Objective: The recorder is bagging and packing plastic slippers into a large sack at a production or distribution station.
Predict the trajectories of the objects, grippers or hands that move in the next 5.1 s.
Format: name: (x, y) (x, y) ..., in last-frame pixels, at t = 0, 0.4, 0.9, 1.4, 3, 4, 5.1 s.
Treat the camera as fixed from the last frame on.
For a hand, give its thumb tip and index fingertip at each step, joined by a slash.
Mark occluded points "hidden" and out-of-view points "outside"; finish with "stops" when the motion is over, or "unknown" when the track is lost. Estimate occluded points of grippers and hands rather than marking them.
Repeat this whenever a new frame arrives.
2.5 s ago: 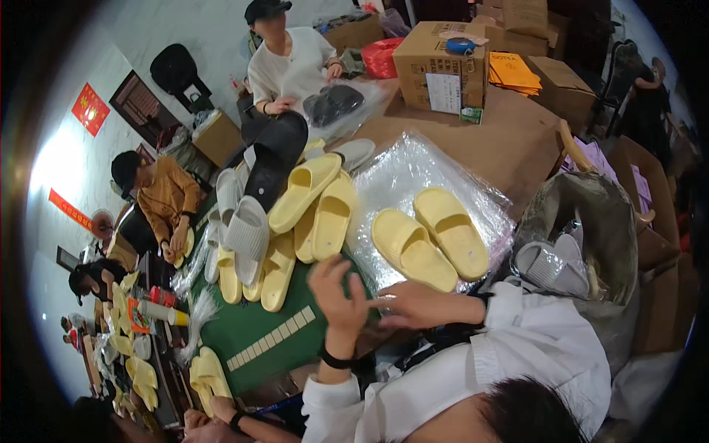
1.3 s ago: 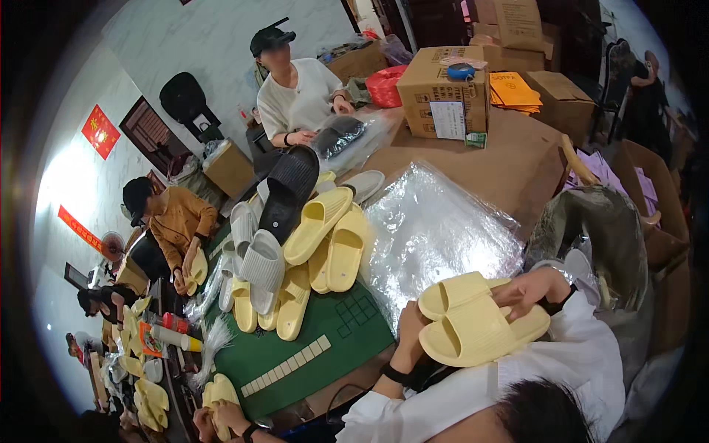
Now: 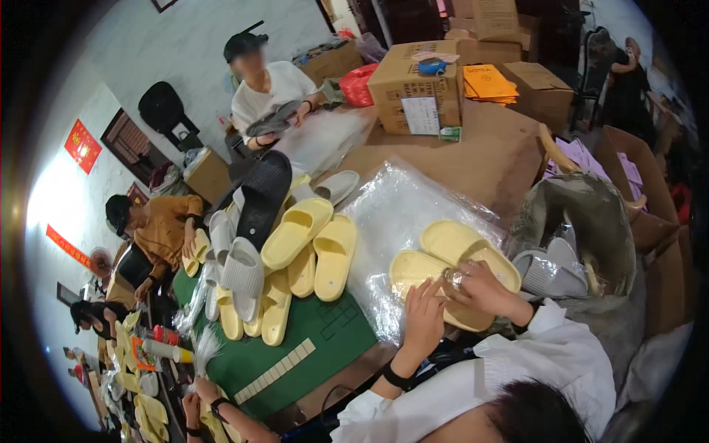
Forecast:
pair of yellow slippers: (452, 271) (421, 237) (423, 249) (447, 195) (501, 170) stops
pair of gray slippers: (236, 266) (236, 266) (236, 266) (236, 266) (249, 266) (407, 238) (410, 239)
clear plastic bag: (419, 253) (422, 249) (425, 256) (465, 189) (505, 181) stops
left hand: (440, 304)/(442, 298) (458, 324)/(462, 318) (444, 313)/(444, 309) (416, 304)/(415, 289) (236, 262)/(240, 255) (404, 243)/(406, 237) (428, 319)/(426, 300)
right hand: (452, 296)/(447, 275) (417, 260)/(414, 239) (442, 330)/(421, 293) (491, 183)/(489, 180) (414, 294)/(409, 286) (413, 297)/(407, 285) (395, 253)/(398, 235)

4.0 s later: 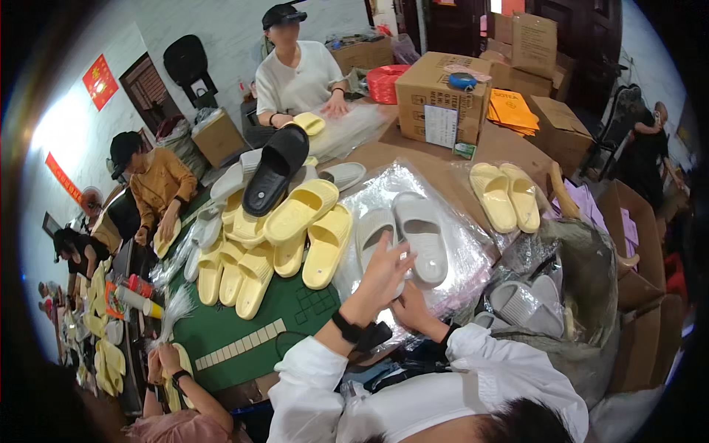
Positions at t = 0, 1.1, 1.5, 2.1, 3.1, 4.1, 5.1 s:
pair of gray slippers: (401, 240) (402, 242) (415, 292) (445, 320) (447, 299) (410, 256) (443, 218)
clear plastic bag: (415, 244) (415, 244) (417, 242) (415, 243) (427, 262) (412, 261) (462, 221)
left hand: (397, 245)/(399, 239) (403, 324)/(405, 305) (394, 316)/(391, 302) (372, 289)/(371, 277) (408, 305)/(409, 285) (427, 317)/(435, 294) (428, 326)/(422, 301)
right hand: (393, 300)/(390, 286) (384, 253)/(391, 235) (427, 296)/(410, 280) (442, 317)/(437, 313) (431, 312)/(439, 303) (400, 273)/(409, 256) (492, 206)/(485, 206)

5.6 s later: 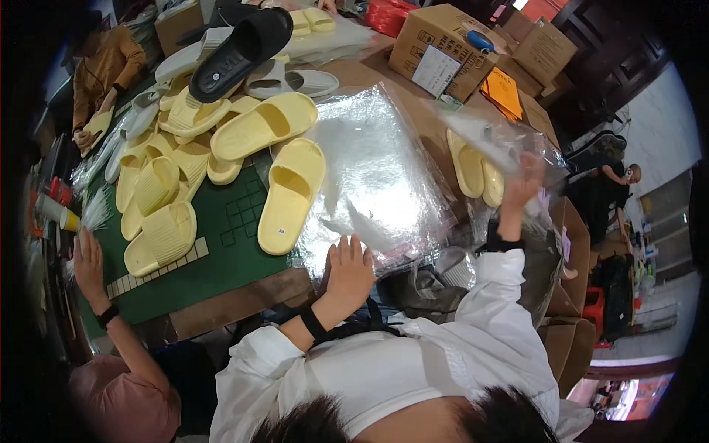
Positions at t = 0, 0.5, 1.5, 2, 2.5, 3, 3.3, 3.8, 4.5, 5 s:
pair of yellow slippers: (474, 166) (474, 166) (474, 166) (474, 166) (499, 146) (484, 224) (483, 263) (470, 242) (476, 253) (476, 253)
pair of gray slippers: (487, 135) (459, 171) (474, 172) (467, 170) (471, 174) (519, 263) (493, 301) (489, 271) hidden hidden
clear plastic bag: (479, 183) (479, 183) (479, 183) (479, 183) (497, 149) (477, 236) (473, 264) (469, 248) (474, 255) (474, 255)
clear plastic bag: (498, 144) (461, 180) (467, 179) (464, 178) (468, 184) (515, 271) (495, 306) (489, 278) hidden hidden
left hand: (373, 277)/(368, 250) (369, 277)/(365, 250) (358, 283)/(363, 248) (363, 282)/(365, 249) (389, 310)/(414, 285) (391, 308)/(410, 295) (401, 314)/(406, 312) (408, 332)/(408, 326) (408, 312)/(406, 303) (396, 322)/(398, 316)
right hand: (523, 161)/(524, 155) (446, 223)/(459, 214) (421, 204)/(440, 170) (473, 181)/(510, 166) (483, 192)/(489, 180) (527, 288)/(527, 279) (522, 319)/(520, 313) (501, 284)/(500, 279) (520, 233)/(523, 228) (424, 215)/(423, 197)

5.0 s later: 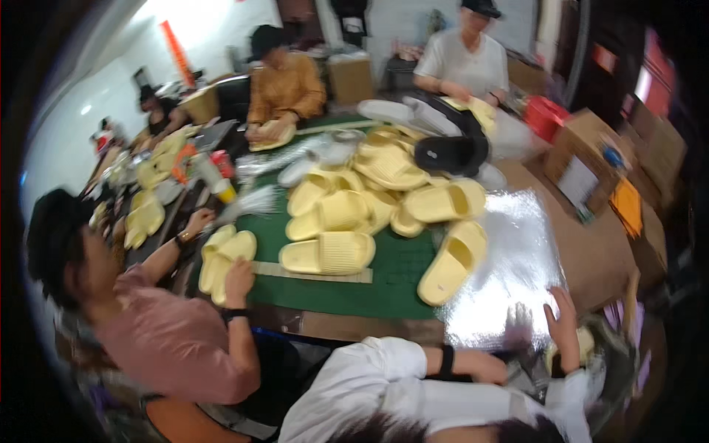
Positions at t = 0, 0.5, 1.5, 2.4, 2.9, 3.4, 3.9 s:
pair of yellow slippers: (449, 233) (449, 233) (480, 248) (496, 296) (495, 297) (497, 282) (496, 282)
left hand: (491, 391)/(494, 388) (479, 364)/(489, 356) (472, 299)/(481, 288) (476, 309)/(478, 300) (471, 302)/(475, 300) (464, 322)/(471, 313) (475, 327)/(478, 302)
right hand: (547, 307)/(551, 292) (500, 319)/(502, 299) (475, 312)/(482, 294) (469, 312)/(478, 296) (493, 342)/(483, 331) (478, 297)/(488, 279) (482, 295)/(496, 273)

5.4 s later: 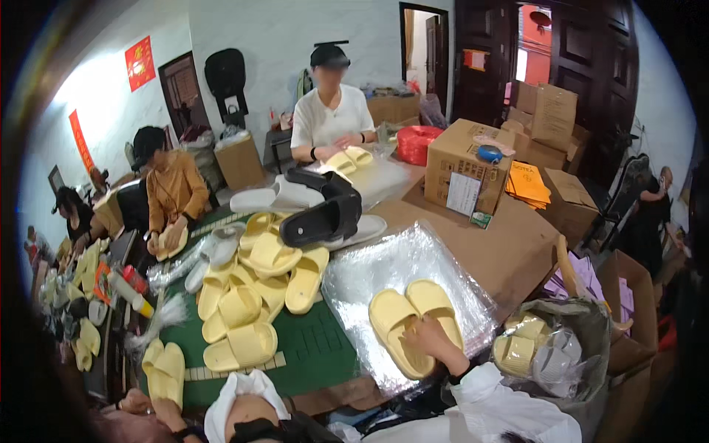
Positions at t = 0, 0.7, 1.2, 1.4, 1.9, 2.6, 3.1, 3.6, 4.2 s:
pair of yellow slippers: (415, 323) (416, 323) (419, 316) (409, 331) (419, 378) (426, 392) (432, 390) (440, 354) (434, 312)
right hand: (403, 336)/(411, 320) (402, 334)/(409, 317) (417, 328)/(418, 316) (423, 345)/(420, 325) (434, 384)/(422, 375) (451, 392)/(429, 387) (457, 392)/(435, 387) (440, 369)/(434, 351) (424, 337)/(429, 323)

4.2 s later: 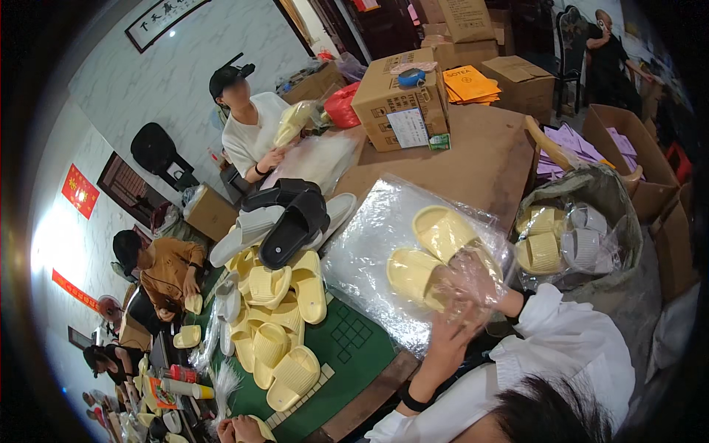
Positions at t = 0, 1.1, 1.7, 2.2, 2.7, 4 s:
pair of yellow slippers: (439, 260) (423, 255) (409, 263) (439, 244) (499, 181) (490, 212)
pair of yellow slippers: (282, 367) (282, 367) (282, 367) (282, 367) (288, 359) (432, 279)
clear plastic bag: (421, 266) (415, 261) (411, 264) (457, 242) (505, 184) (499, 204)
left hand: (467, 333)/(481, 313) (449, 333)/(428, 309) (436, 302)/(421, 280) (420, 332)/(412, 308) (291, 375)/(282, 357) (459, 313)/(446, 289)
right hand: (442, 289)/(440, 273) (412, 275)/(410, 258) (459, 298)/(447, 299) (474, 261)/(465, 248) (530, 184)/(522, 177) (447, 238)/(439, 220)

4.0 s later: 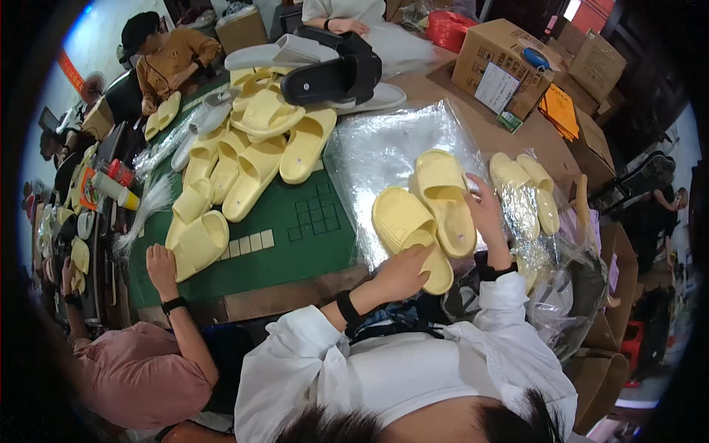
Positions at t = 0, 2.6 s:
left hand: (429, 267)/(434, 237) (394, 267)/(401, 254)
right hand: (464, 195)/(468, 176) (451, 242)/(450, 224)

